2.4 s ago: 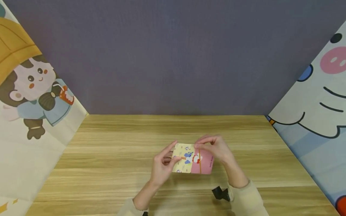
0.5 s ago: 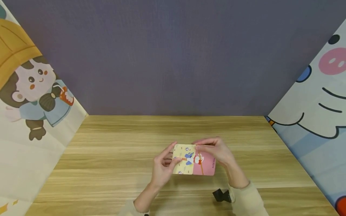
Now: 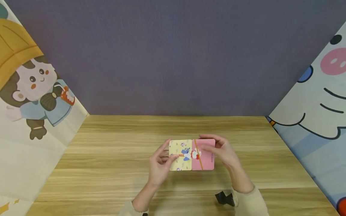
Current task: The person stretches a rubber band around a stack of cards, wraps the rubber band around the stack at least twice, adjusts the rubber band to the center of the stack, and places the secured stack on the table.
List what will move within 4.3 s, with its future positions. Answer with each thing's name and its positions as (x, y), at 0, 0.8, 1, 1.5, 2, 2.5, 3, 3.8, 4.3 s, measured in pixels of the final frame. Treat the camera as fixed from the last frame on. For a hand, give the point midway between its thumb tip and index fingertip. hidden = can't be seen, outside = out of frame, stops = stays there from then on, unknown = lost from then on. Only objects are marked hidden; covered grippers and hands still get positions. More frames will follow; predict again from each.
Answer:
stack of pink and yellow cartoon cards: (192, 155) (185, 145) stops
orange rubber band: (198, 155) (192, 145) (192, 143) (192, 142) (191, 142) (191, 141) (191, 143) (188, 142) (188, 144)
left hand: (175, 148) (167, 140) (167, 140) (167, 139) (167, 138) (168, 137) stops
right hand: (204, 144) (202, 157) (201, 157) (199, 158) (196, 158) (200, 157) (191, 158) (192, 159) (188, 159)

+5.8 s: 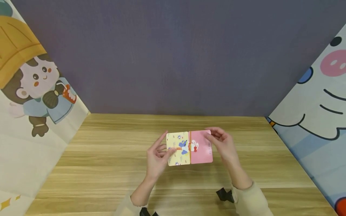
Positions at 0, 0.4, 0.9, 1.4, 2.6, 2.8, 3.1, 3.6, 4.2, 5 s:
stack of pink and yellow cartoon cards: (189, 148) (190, 149) (191, 149) (192, 151) (188, 151) (186, 149) (184, 146) (182, 142) stops
orange rubber band: (190, 148) (191, 149) (192, 150) (192, 151) (188, 151) (186, 149) (183, 146) (181, 142) stops
left hand: (172, 141) (174, 142) (175, 143) (176, 144) (172, 143) (170, 142) (167, 139) (167, 136) (167, 137) (168, 141)
right hand: (210, 134) (203, 130) (196, 135) (195, 137) (199, 134) (201, 134) (203, 134) (202, 138) (200, 138) (196, 141)

